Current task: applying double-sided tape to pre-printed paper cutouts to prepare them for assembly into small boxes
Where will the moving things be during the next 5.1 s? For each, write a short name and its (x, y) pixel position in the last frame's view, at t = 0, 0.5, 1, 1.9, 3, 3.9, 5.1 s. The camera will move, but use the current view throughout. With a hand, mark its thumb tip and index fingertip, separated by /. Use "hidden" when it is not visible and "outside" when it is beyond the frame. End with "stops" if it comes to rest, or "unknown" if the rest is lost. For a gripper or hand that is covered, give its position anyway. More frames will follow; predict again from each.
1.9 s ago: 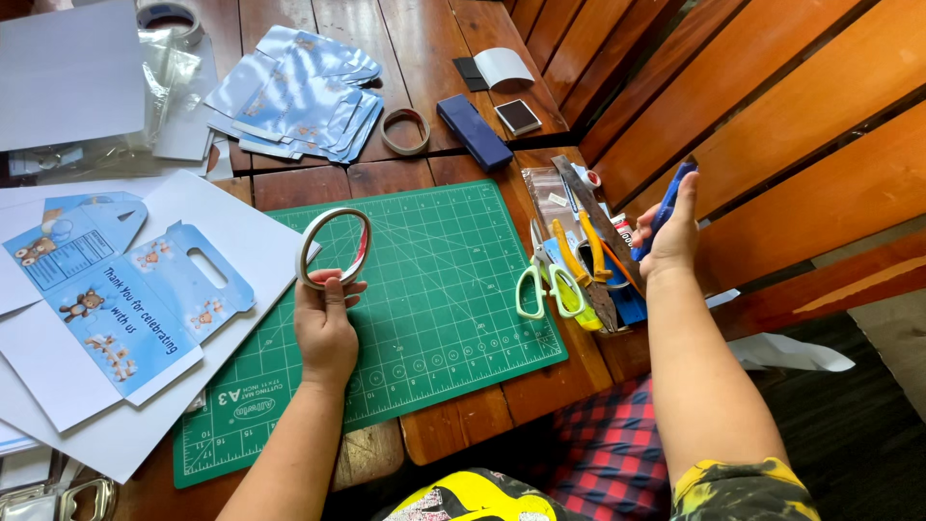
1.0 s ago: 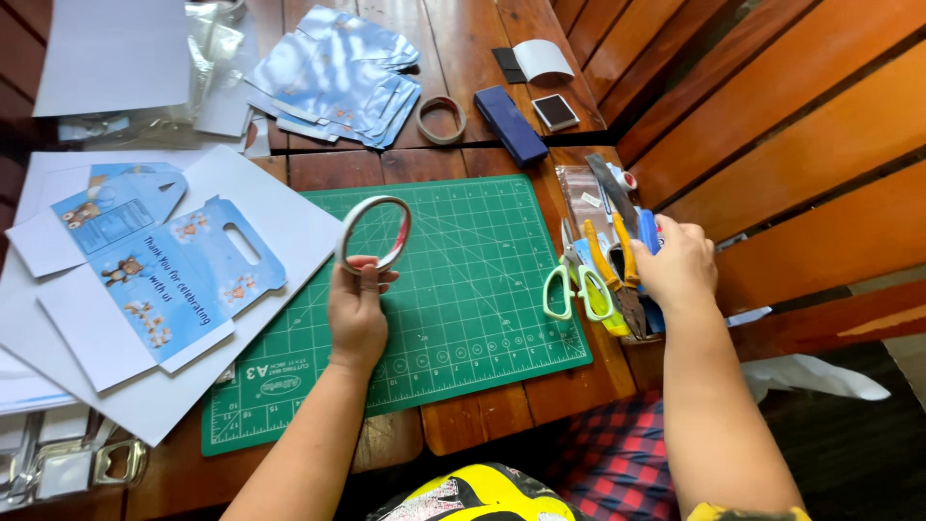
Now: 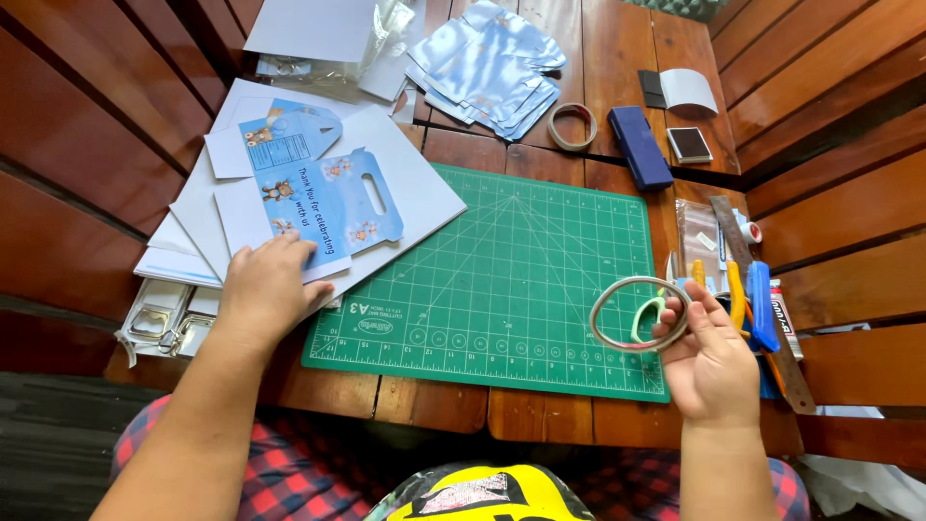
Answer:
white double-sided tape roll with red core: (639, 314) (652, 315) (654, 316) (683, 316) (599, 313) (634, 411) (591, 341)
blue printed box cutout: (301, 197) (302, 194) (302, 192) (493, 179) (537, 234) stops
left hand: (324, 283)/(312, 244) (324, 276)/(311, 247) (325, 262)/(318, 252) (494, 275)/(519, 248) (590, 327)/(591, 318) (512, 281)/(519, 277) (513, 294)/(513, 289)
right hand: (694, 304)/(686, 287) (708, 305)/(689, 288) (711, 308)/(694, 303) (752, 331)/(735, 314) (604, 347)/(589, 335) (613, 389)/(604, 384) (548, 308)/(554, 310)

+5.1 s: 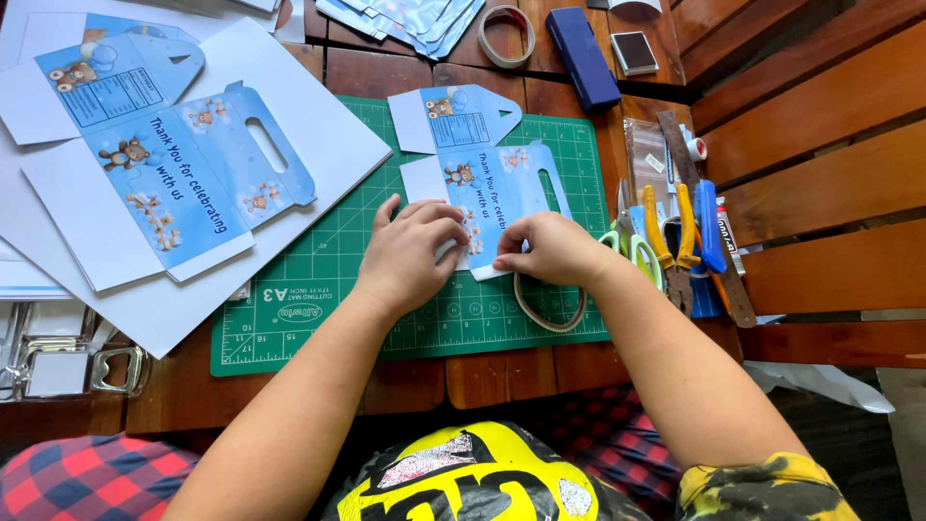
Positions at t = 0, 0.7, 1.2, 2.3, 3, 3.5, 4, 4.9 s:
white double-sided tape roll with red core: (550, 295) (549, 296) (549, 296) (550, 296) (571, 281) (566, 274) (567, 276) hidden
left hand: (460, 252)/(460, 247) (460, 253)/(460, 248) (460, 253)/(460, 248) (485, 276)/(466, 245) (485, 274)/(466, 245) (485, 273)/(469, 245) (486, 274)/(468, 246) (507, 269)/(472, 225)
right hand: (501, 264)/(507, 265) (501, 264)/(507, 265) (500, 264)/(507, 265) (501, 256)/(505, 264) (521, 256)/(528, 260) (519, 259)/(532, 257) stops

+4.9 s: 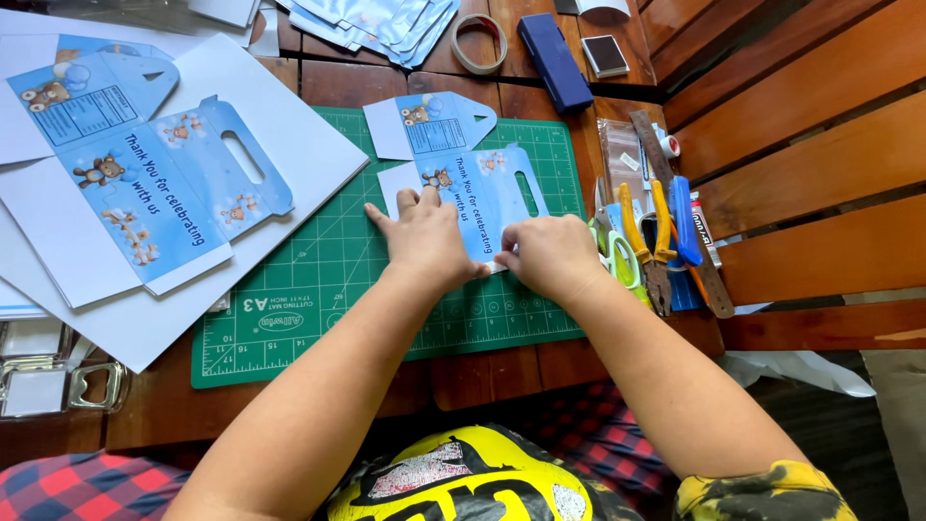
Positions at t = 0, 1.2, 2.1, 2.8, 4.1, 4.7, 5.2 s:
white double-sided tape roll with red core: hidden (541, 273) (532, 218) (529, 210) (538, 211) (540, 212) (523, 185)
scissors with pale green handles: (605, 232) (605, 232) (606, 234) (618, 241) (535, 317) (536, 316) (563, 299)
left hand: (486, 270)/(450, 228) (468, 276)/(447, 225) (506, 253)/(497, 242) (509, 250)/(506, 233) (519, 246)/(520, 225) (521, 246)/(520, 229) (514, 222)/(507, 205)
right hand: (504, 256)/(513, 255) (522, 247)/(523, 242) (603, 253)/(607, 228) (610, 274)/(620, 230) (525, 346)/(537, 301) (528, 340)/(535, 301) (550, 322)/(561, 283)

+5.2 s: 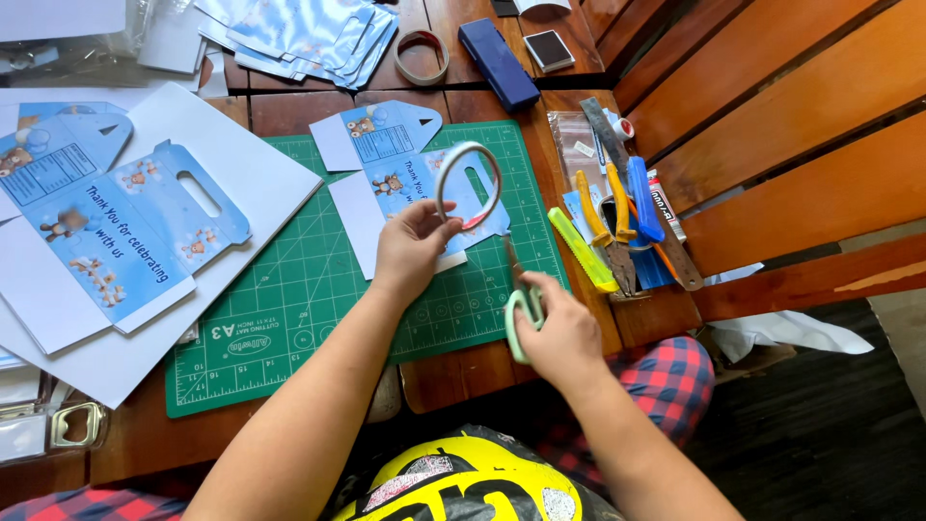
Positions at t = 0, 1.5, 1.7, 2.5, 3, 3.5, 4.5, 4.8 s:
white double-sided tape roll with red core: (469, 187) (386, 173) (382, 176) (361, 180) (332, 178) (326, 176) (413, 214) (476, 220)
scissors with pale green handles: (519, 292) (537, 278) stops
blue printed box cutout: (409, 184) (409, 184) (409, 184) (412, 193) (407, 28) outside outside outside
left hand: (465, 224)/(458, 208) (388, 203)/(388, 196) (384, 206)/(382, 197) (364, 216)/(362, 202) (344, 216)/(344, 202) (338, 210)/(335, 203) (402, 238)/(392, 215) (263, 263)/(239, 225)
right hand: (515, 316)/(522, 278) (395, 314)/(414, 275) (443, 280)/(458, 263) (485, 218)/(490, 195) (490, 106)/(498, 65) (351, 18)/outside (411, 206)/(410, 193) (507, 212)/(496, 202)

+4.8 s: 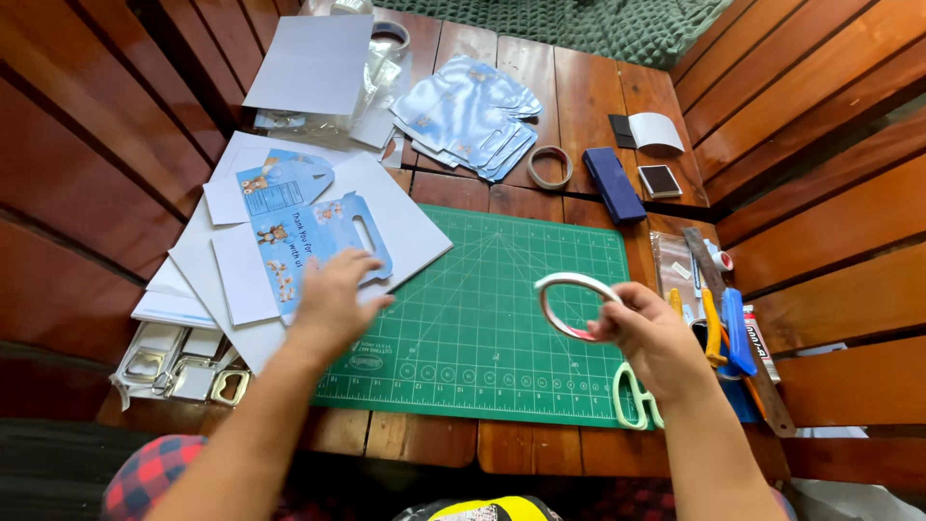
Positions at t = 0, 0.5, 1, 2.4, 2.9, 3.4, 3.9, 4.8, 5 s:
white double-sided tape roll with red core: (579, 307) (616, 341) (627, 348) (589, 367) (574, 370) (595, 374) (583, 374) (575, 353) (574, 353)
blue printed box cutout: (292, 234) (293, 235) (297, 188) (521, 266) stops
left hand: (397, 298)/(388, 265) (320, 316)/(307, 298) (281, 248)/(284, 235) (534, 342)/(541, 335) (554, 348)/(553, 350) (532, 354)/(545, 347) (497, 329)/(500, 322) stops
right hand: (608, 307)/(599, 296) (656, 330)/(631, 329) (671, 331)/(639, 329) (606, 379)/(594, 364) (572, 384)/(568, 378) (581, 364)/(583, 357) (548, 361)/(550, 356) (538, 339)/(538, 337) (537, 340)/(537, 338)

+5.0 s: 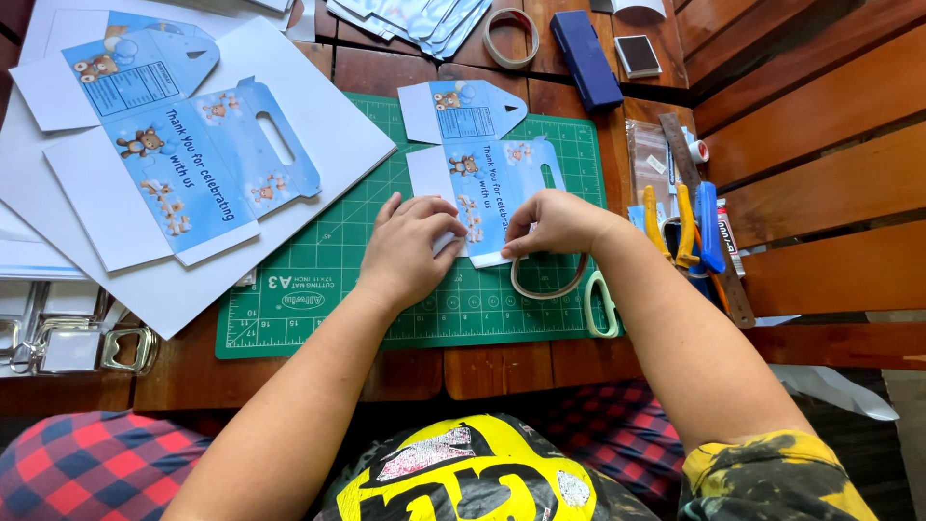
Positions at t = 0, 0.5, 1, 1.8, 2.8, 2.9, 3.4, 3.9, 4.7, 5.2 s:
white double-sided tape roll with red core: (548, 266) (548, 265) (547, 265) (548, 263) (549, 266) (559, 264) (568, 271) (572, 275) hidden hidden
left hand: (460, 247)/(461, 239) (459, 247)/(460, 239) (460, 245)/(460, 238) (460, 246)/(460, 239) (478, 261)/(460, 235) stops
right hand: (507, 255)/(508, 252) (508, 255)/(508, 251) (507, 253)/(508, 251) (507, 254)/(507, 250) (513, 243)/(517, 245) (520, 240)/(524, 242) (526, 245)/(534, 244) stops

